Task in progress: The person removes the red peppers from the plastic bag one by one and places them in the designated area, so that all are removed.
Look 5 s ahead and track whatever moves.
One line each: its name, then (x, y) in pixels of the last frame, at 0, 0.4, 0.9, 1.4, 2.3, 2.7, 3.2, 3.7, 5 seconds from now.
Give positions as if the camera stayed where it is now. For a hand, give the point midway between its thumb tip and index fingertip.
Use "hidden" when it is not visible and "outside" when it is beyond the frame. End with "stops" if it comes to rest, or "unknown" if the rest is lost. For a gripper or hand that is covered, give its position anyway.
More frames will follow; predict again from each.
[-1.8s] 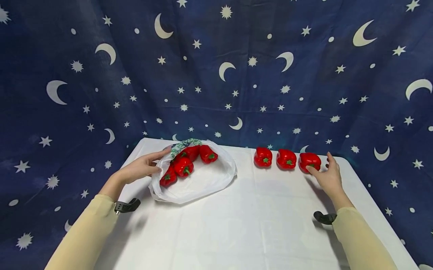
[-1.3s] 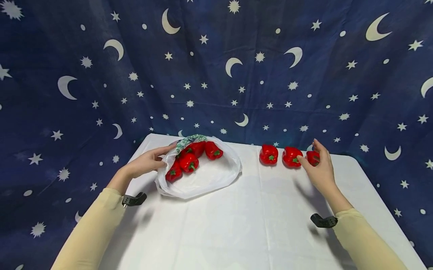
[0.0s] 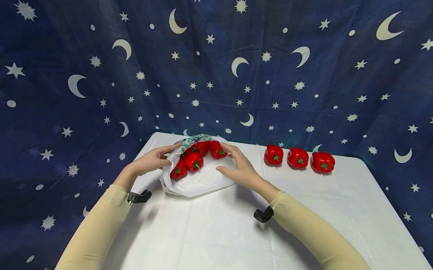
red bell pepper: (194, 161) (194, 161) (194, 161) (194, 161) (193, 161) (194, 161) (198, 163) (214, 162) (311, 158)
right hand: (220, 156) (205, 160) (197, 161) (195, 160) (193, 161) (193, 161) (198, 164) (214, 163) (316, 159)

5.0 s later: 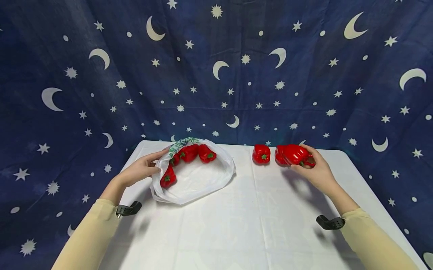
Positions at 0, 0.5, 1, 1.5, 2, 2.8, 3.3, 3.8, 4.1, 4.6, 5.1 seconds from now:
red bell pepper: (296, 154) (326, 151) (334, 151) (334, 158) (332, 158) stops
right hand: (300, 155) (331, 152) (342, 151) (343, 158) (341, 158) (341, 158) (345, 158) (346, 153) (330, 144) (278, 144) (236, 155)

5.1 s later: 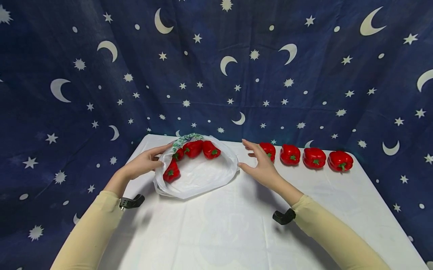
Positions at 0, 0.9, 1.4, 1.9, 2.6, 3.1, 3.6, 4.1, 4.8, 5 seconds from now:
red bell pepper: (172, 172) (172, 172) (172, 172) (171, 169) (182, 168) (190, 170) (190, 171) (190, 170) (215, 168) (226, 168)
right hand: (241, 153) (186, 167) (174, 167) (170, 167) (184, 168) (190, 170) (190, 171) (191, 171) (215, 170) (227, 170)

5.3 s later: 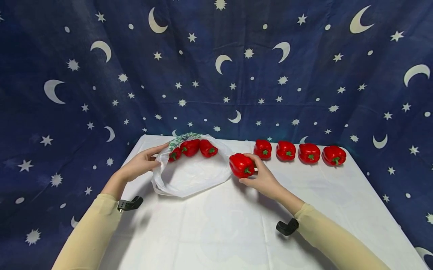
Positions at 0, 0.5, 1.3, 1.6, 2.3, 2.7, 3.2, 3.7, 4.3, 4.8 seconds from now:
red bell pepper: (242, 166) (261, 170) (267, 174) stops
right hand: (243, 168) (263, 172) (268, 175) (268, 176) (273, 173) (273, 163) (227, 163) (209, 159) (210, 149) (208, 151)

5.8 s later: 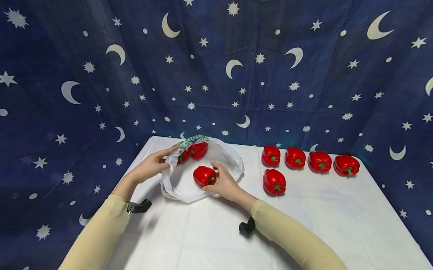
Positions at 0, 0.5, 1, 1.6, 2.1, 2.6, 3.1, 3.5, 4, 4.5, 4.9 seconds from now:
red bell pepper: (204, 176) (205, 177) (204, 177) (208, 175) (232, 167) (278, 160) (301, 168) (306, 176) (304, 182) stops
right hand: (208, 176) (206, 178) (205, 179) (208, 177) (233, 170) (279, 162) (304, 168) (308, 177) (306, 182) stops

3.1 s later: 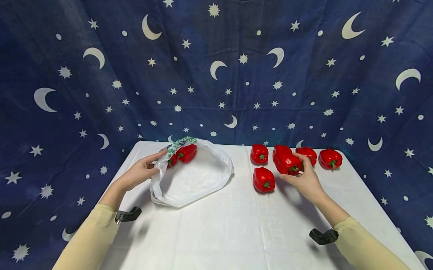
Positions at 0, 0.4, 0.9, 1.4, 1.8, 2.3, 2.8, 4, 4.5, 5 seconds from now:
red bell pepper: (288, 164) (293, 172) (292, 178) stops
right hand: (291, 164) (295, 173) (294, 178) (294, 179) (294, 180) (300, 176) (284, 160) (189, 151) (188, 150) (191, 152)

